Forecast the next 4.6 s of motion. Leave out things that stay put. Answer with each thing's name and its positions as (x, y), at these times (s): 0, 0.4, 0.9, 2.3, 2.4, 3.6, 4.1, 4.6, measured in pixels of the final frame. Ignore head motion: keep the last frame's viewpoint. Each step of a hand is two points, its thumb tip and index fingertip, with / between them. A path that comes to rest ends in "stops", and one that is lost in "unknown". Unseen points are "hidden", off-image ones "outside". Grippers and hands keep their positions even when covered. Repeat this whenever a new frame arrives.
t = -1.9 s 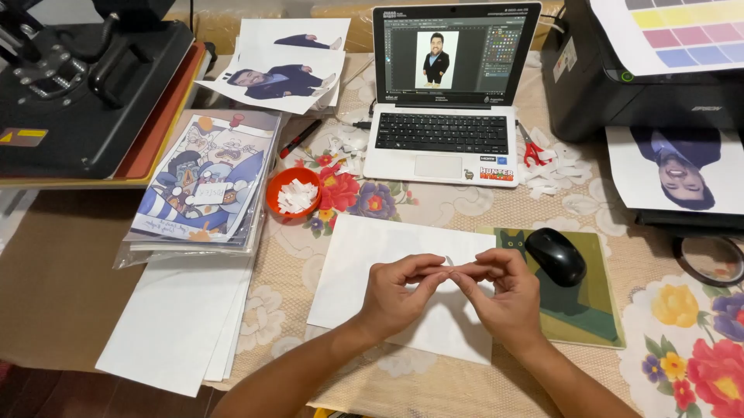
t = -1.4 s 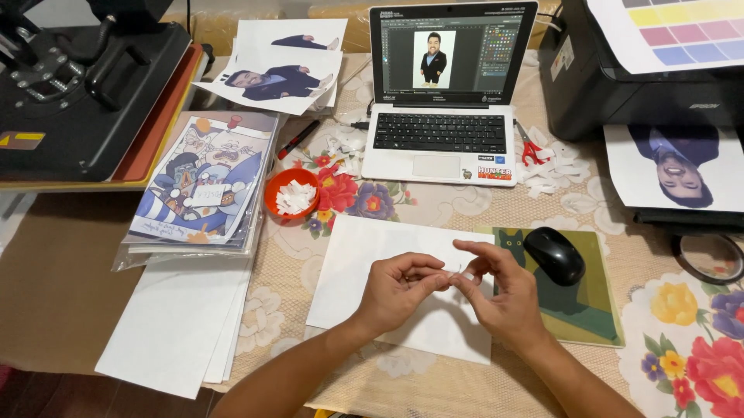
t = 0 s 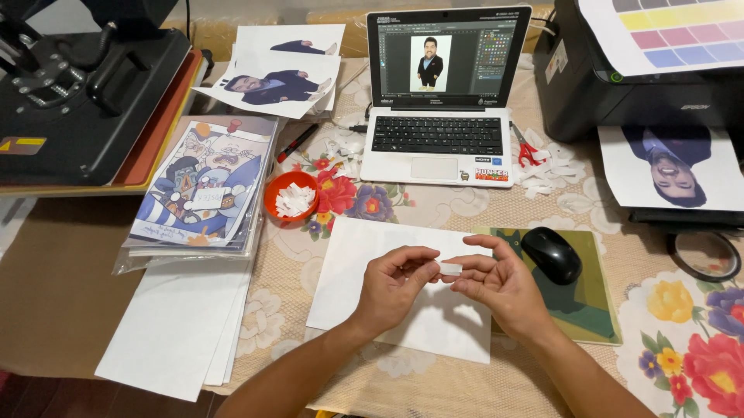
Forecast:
left hand: (436, 267)/(438, 255) (440, 270)/(444, 263) (440, 271)/(444, 263) (447, 281)/(445, 271) (448, 282)/(444, 271) (452, 285)/(445, 274) (449, 280)/(443, 270) (450, 280)/(446, 269)
right hand: (456, 286)/(466, 241) (453, 280)/(474, 244) (460, 274)/(473, 264) (456, 279)/(469, 263) (457, 278)/(470, 263) (456, 281)/(474, 257) (450, 282)/(464, 271) (459, 276)/(467, 274)

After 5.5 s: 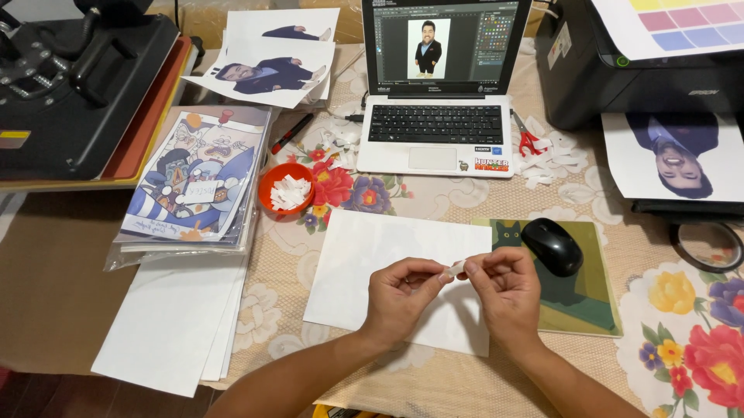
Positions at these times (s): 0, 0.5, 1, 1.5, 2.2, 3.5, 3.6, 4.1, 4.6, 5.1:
white paper sheet: (402, 276) (402, 276) (402, 276) (402, 276) (402, 276) (402, 276) (402, 276) (397, 278) (402, 322) (416, 264)
small white tape strip: (456, 268) (449, 275) (451, 273) (452, 279) (457, 274) (285, 192) hidden hidden hidden hidden
left hand: (449, 278)/(445, 270) (458, 288)/(444, 265) (448, 278)/(445, 255) (453, 283)/(435, 251) (445, 277)/(430, 241) (293, 189)/(296, 185) (287, 193)/(291, 185) (340, 220)/(332, 209) (357, 228)/(343, 204) (295, 177)/(288, 169)
right hand: (470, 268)/(487, 263) (455, 278)/(481, 260) (461, 274)/(483, 258) (457, 280)/(477, 258) (455, 279)/(471, 250) (457, 268)/(468, 245) (455, 268)/(466, 243) (481, 247)/(500, 223) (471, 297)/(455, 256) (498, 274)/(492, 221)

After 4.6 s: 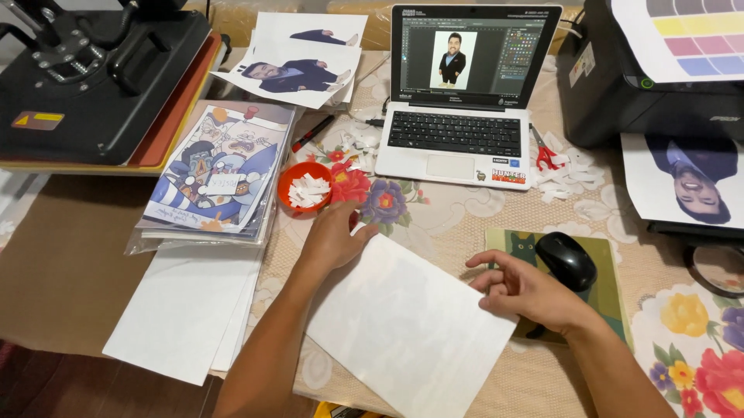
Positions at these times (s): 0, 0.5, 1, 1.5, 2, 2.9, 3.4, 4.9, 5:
white paper sheet: (413, 325) (431, 268) (455, 201) (449, 186) (443, 195) (454, 224) (455, 227) (458, 227) (450, 226)
left hand: (373, 230)/(360, 205) (320, 175)/(313, 166) (388, 244)/(431, 254) (426, 278)/(433, 258) (387, 281)/(394, 268) (410, 279)/(416, 270) (421, 276)/(423, 265) (425, 270)/(422, 257) (419, 268)/(415, 253)
right hand: (482, 305)/(467, 264) (511, 285)/(507, 231) (500, 287)/(540, 220) (488, 276)/(511, 240) (484, 285)/(500, 254) (519, 278)/(506, 284) (520, 277)/(505, 285) (522, 271)/(516, 299) (519, 269)/(511, 284)

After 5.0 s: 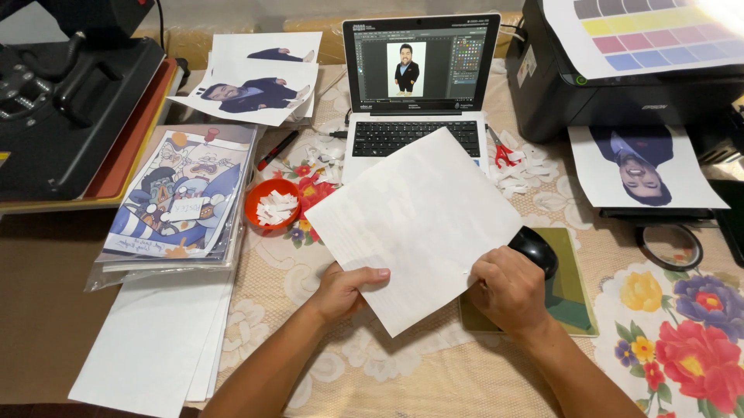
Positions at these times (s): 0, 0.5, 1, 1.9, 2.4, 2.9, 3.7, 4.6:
white paper sheet: (414, 229) (410, 225) (401, 217) (412, 227) (410, 213) (431, 213) (418, 220) (410, 242)
left hand: (390, 273)/(386, 259) (381, 275)/(377, 260) (374, 272)/(373, 260) (380, 258)/(377, 241) (370, 249)/(370, 233) (380, 256)/(383, 237) (369, 263)/(375, 242) (342, 278)/(350, 251)
right hand: (484, 263)/(478, 279) (471, 266)/(464, 276) (463, 268)/(453, 266) (468, 272)/(473, 270) (458, 276)/(471, 268) (472, 269)/(476, 277) (469, 270)/(475, 275) (502, 232)/(538, 206)

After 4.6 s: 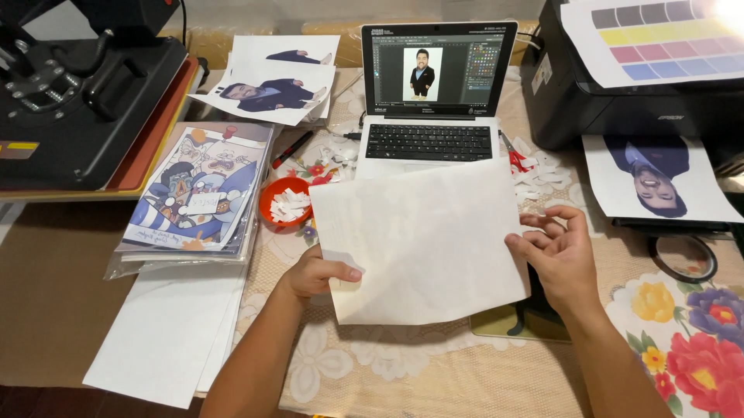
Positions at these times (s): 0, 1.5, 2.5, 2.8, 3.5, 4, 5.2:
white paper sheet: (421, 244) (417, 325) stops
small white tape strip: hidden hidden hidden (417, 208) (480, 263) (480, 264) (486, 267)
left hand: (352, 277)/(361, 251) (354, 253)/(340, 243) (346, 171)/(347, 169) (407, 206)/(409, 202) (471, 261)/(477, 257) (476, 264)/(480, 260) (483, 276)/(484, 264)
right hand: (513, 238)/(551, 213) (471, 276)/(476, 259) (469, 267)/(479, 270) (473, 270)/(484, 279) (487, 269)/(512, 258) (485, 271)/(512, 260) (485, 270)/(520, 255)

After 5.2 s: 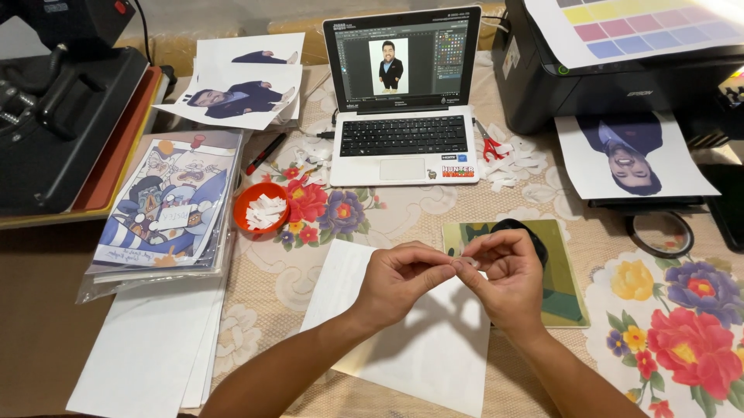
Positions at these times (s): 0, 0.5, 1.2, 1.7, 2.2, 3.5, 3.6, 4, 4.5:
small white tape strip: (457, 260) (451, 259) (446, 257) (444, 258) (453, 256) (446, 259) (445, 259) (434, 257) (266, 201)
left hand: (453, 270)/(454, 258) (443, 261)/(445, 257) (439, 256)/(441, 259) (434, 266)/(444, 260) (448, 259)/(447, 261) (431, 251)/(436, 256) (430, 249)/(436, 255) (418, 254)/(416, 258) (259, 195)/(263, 197)
right hand: (457, 263)/(490, 245) (456, 264)/(484, 237) (450, 268)/(474, 237) (452, 263)/(475, 241) (461, 257)/(479, 234) (463, 263)/(480, 234) (462, 261)/(480, 235) (455, 260)/(467, 234) (430, 286)/(436, 251)

